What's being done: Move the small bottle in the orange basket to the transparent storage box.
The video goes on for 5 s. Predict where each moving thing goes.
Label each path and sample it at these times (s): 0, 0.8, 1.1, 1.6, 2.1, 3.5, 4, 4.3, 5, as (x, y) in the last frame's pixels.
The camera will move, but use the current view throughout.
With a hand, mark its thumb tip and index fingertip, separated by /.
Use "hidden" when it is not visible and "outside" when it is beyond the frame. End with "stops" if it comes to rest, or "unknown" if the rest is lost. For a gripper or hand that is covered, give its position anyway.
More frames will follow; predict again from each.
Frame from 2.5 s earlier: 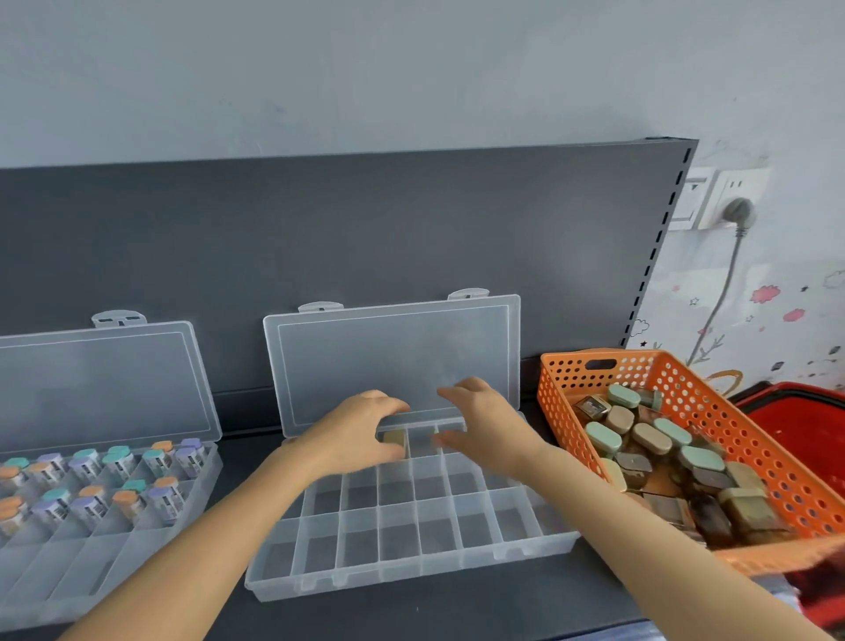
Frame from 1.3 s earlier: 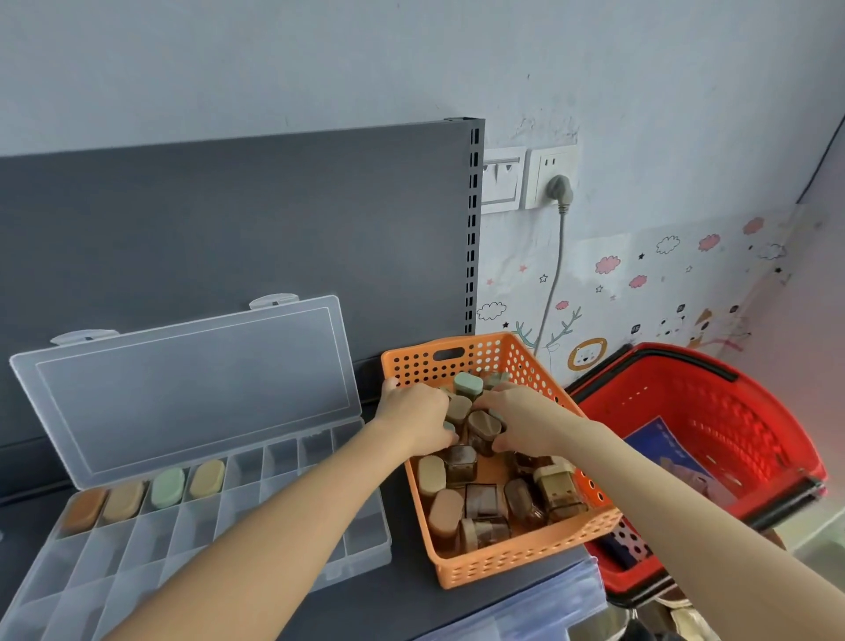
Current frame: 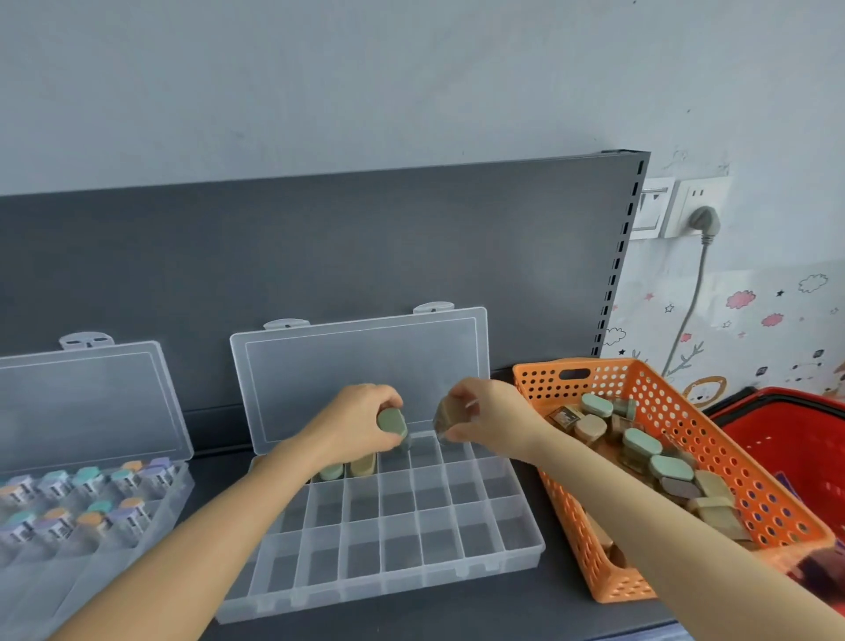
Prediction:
small bottle with green lid: (392, 423) (390, 454) stops
small bottle with tan lid: (450, 416) (425, 450) stops
small bottle with tan lid: (589, 430) (589, 430) (589, 430) (589, 430) (589, 429) (467, 401) (450, 433) (453, 440) (454, 443)
small bottle with green lid: (642, 445) (642, 445) (642, 445) (640, 441) (639, 438) (517, 388) (492, 428) (482, 437) (484, 439)
left hand: (400, 432)/(404, 402) (393, 466)/(403, 434) (397, 463)/(404, 428) (529, 433)/(529, 379) (598, 438)/(611, 401) (479, 416)/(477, 376) (466, 453)/(455, 420) (470, 459)/(453, 427) (491, 448)/(476, 404)
right hand: (444, 429)/(447, 390) (416, 464)/(424, 435) (421, 460)/(425, 417) (572, 403)/(567, 365) (639, 436)/(640, 430) (524, 394)/(506, 362) (488, 438)/(484, 409) (480, 444)/(481, 420) (513, 408)/(500, 381)

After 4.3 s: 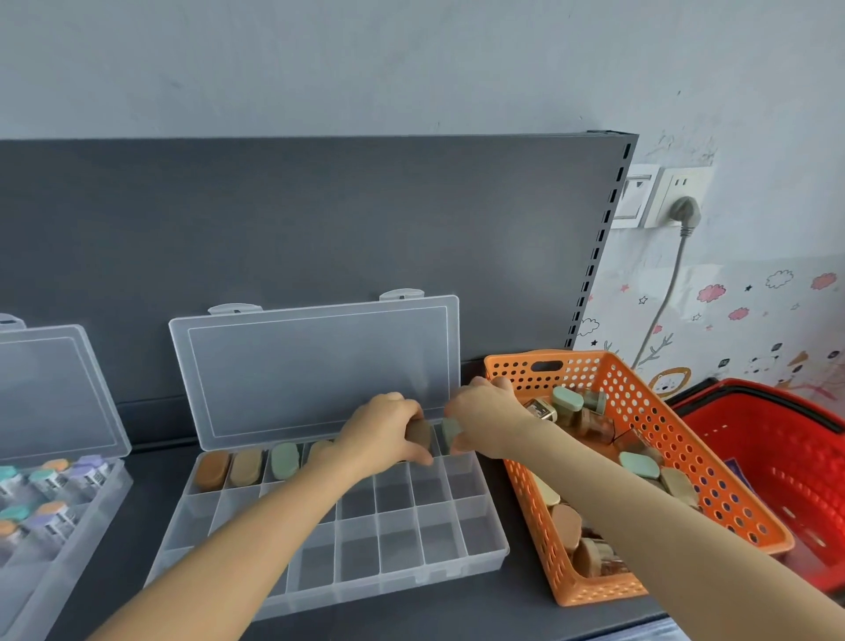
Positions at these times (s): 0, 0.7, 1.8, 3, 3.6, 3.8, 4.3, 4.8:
small bottle with tan lid: (569, 478) (569, 478) (578, 464) (363, 426) (181, 494) (175, 504) (189, 519) (185, 524)
small bottle with green lid: (639, 465) hidden (632, 465) (430, 416) (252, 480) (242, 490) (236, 498) (234, 510)
left hand: (436, 456)/(420, 421) (459, 446)/(445, 398) (575, 468)/(583, 458) (372, 445)/(381, 404) (211, 520)/(202, 465) (209, 530)/(196, 475) (202, 534)/(208, 478) (189, 540)/(190, 471)
right hand: (448, 439)/(450, 414) (483, 404)/(471, 374) (640, 458)/(610, 438) (426, 418)/(424, 367) (237, 491)/(254, 440) (222, 506)/(231, 455) (218, 516)/(225, 469) (204, 540)/(228, 492)

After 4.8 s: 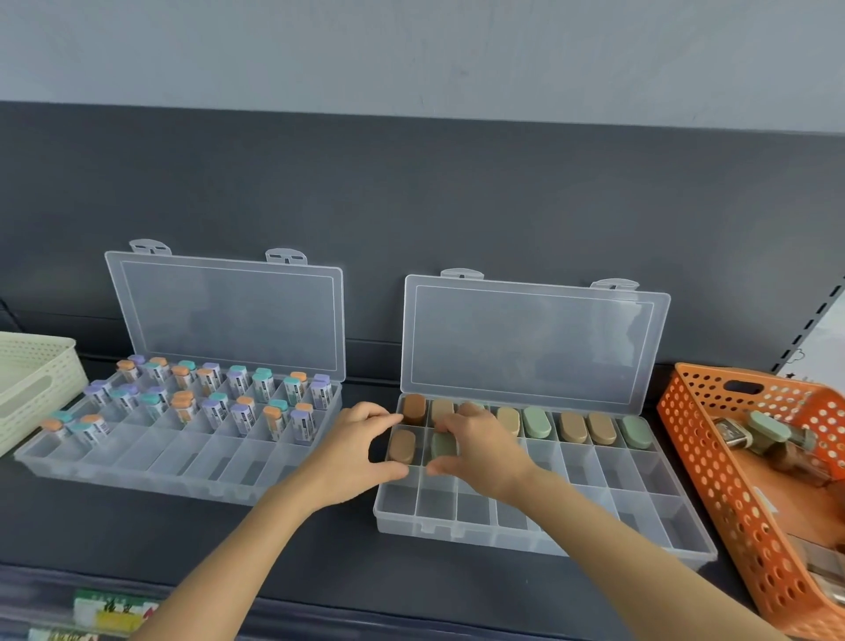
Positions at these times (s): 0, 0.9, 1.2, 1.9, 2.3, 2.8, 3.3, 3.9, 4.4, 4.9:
small bottle with beige lid: (773, 512) (773, 512) (773, 512) (762, 511) (779, 492) (734, 415) (556, 410) (470, 432) (477, 450) (478, 450)
small bottle with brown lid: hidden hidden hidden outside outside (817, 439) (618, 427) (546, 425) (541, 432) (515, 452)
left hand: (410, 459)/(406, 404) (622, 470)/(628, 411) (764, 488)/(769, 425) (767, 515)/(784, 493) (775, 506)/(793, 482) (739, 436)/(761, 392) (562, 429)/(578, 391) (472, 448)/(493, 412) (472, 463)/(492, 417) (460, 463)/(477, 418)
right hand: (422, 463)/(435, 430) (670, 447)/(658, 410) (824, 489)/(804, 445) outside/(825, 499) outside (841, 455)/(820, 421) (627, 442)/(624, 401) (529, 434)/(531, 390) (541, 435)/(535, 427) (496, 477)/(500, 435)

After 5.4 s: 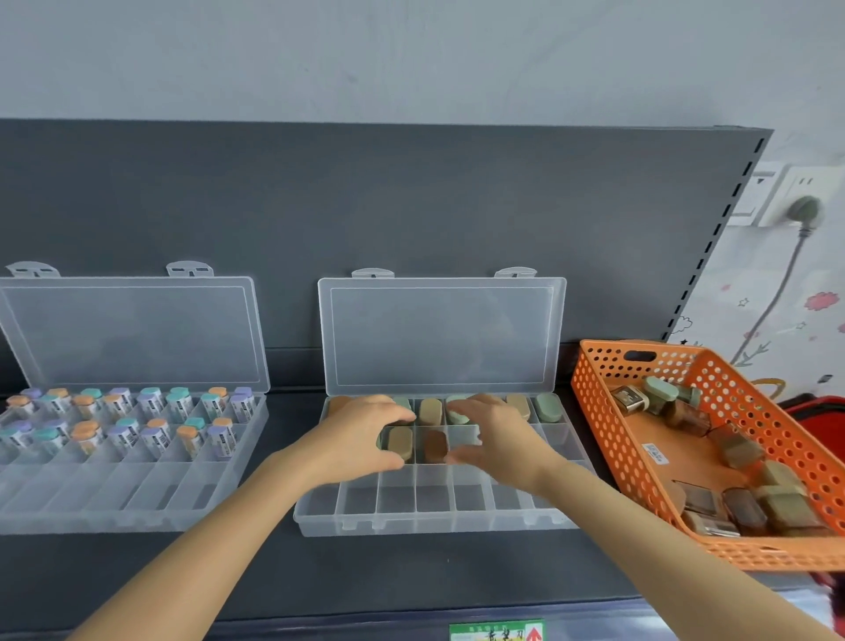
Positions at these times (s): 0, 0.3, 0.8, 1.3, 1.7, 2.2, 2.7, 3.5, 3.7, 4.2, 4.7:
small bottle with beige lid: (630, 399) (630, 399) (630, 399) (640, 397) (647, 371) (615, 356) (517, 386) (464, 442) (466, 441) hidden hidden
small bottle with green lid: (660, 391) (660, 391) (660, 391) (660, 391) (664, 390) (668, 368) (585, 363) (507, 441) (512, 446) (512, 446) hidden
left hand: (409, 452)/(421, 407) (490, 443)/(495, 389) (659, 415)/(655, 378) (647, 403)/(633, 370) (654, 384)/(647, 351) (624, 370)/(626, 335) (529, 408)/(536, 366) (473, 460)/(480, 415) (478, 452)/(485, 408) (595, 430)/(597, 389) (675, 414)/(669, 379)
right hand: (442, 450)/(444, 397) (544, 418)/(538, 373) (704, 416)/(699, 416) (694, 395)/(682, 383) (670, 390)/(662, 371) (661, 370)/(657, 363) (576, 368)/(574, 330) (481, 455)/(492, 428) (489, 451)/(500, 418) (660, 401)/(659, 366) (686, 415)/(682, 396)

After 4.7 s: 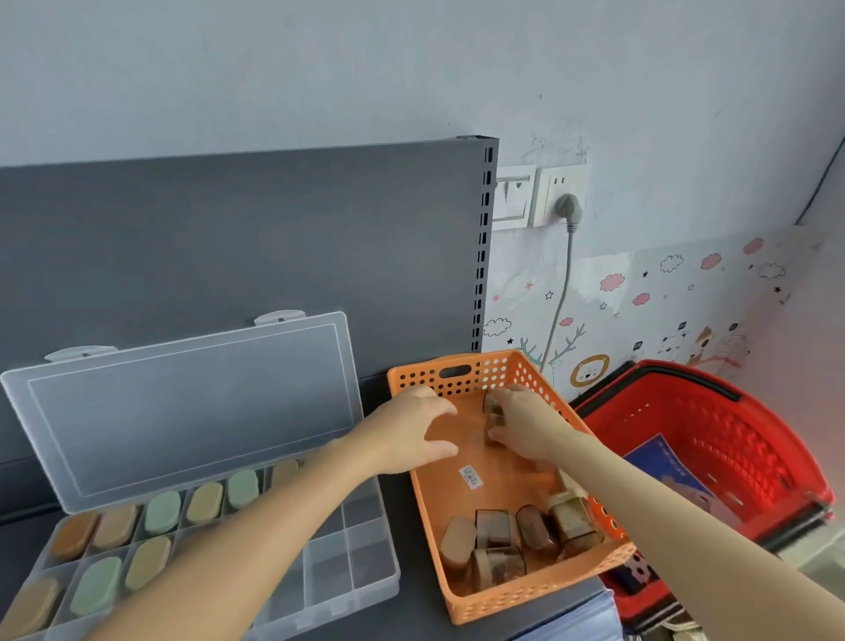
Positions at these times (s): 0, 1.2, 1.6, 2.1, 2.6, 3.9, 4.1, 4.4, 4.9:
small bottle with green lid: (494, 400) (494, 400) (494, 400) (486, 424) (457, 376) (324, 510) stops
small bottle with brown lid: (495, 426) (499, 446) (525, 398) (535, 383) (518, 387) (359, 497) stops
small bottle with brown lid: (535, 530) (535, 530) (535, 530) (535, 530) (535, 530) (535, 530) (535, 530) (535, 530) (524, 507)
left hand: (462, 441)/(462, 400) (454, 463)/(460, 418) (463, 422)/(482, 401) (471, 403)/(495, 406) (470, 399)/(466, 362) (333, 518)/(333, 454) (371, 490)/(372, 436) (467, 503)/(473, 454) (457, 537)/(466, 515)
right hand: (492, 428)/(491, 407) (494, 461)/(490, 436) (515, 419)/(517, 384) (526, 400)/(533, 372) (505, 393)/(518, 358) (362, 490)/(348, 447) (423, 455)/(412, 412) (544, 484)/(524, 442) (530, 533)/(509, 487)

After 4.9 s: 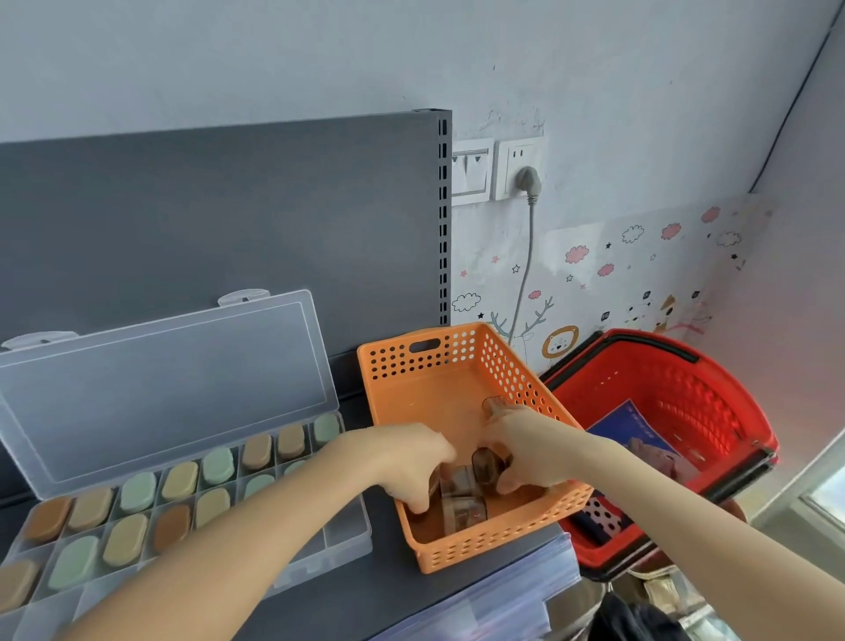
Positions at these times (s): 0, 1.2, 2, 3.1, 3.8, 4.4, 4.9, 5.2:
small bottle with brown lid: (425, 492) (238, 447) outside hidden outside stops
small bottle with brown lid: (488, 465) (305, 428) (29, 606) hidden (41, 635) stops
small bottle with brown lid: (458, 480) (458, 480) (458, 480) (458, 480) (458, 480) (462, 461) (393, 393) (285, 423)
small bottle with beige lid: (517, 466) (517, 466) (517, 466) (517, 466) (517, 466) (486, 459) (443, 387) (337, 416)
left hand: (424, 495)/(433, 474) (250, 456)/(251, 408) outside (125, 550)/(144, 485) (439, 459)/(441, 426) (451, 477)/(465, 438) (402, 417)/(406, 372) (299, 451)/(299, 401)
right hand: (494, 488)/(475, 449) (300, 438)/(303, 382) outside/(15, 558) (194, 519)/(199, 458) (488, 436)/(484, 432) (487, 469)/(482, 429) (421, 413)/(431, 370) (311, 435)/(318, 403)

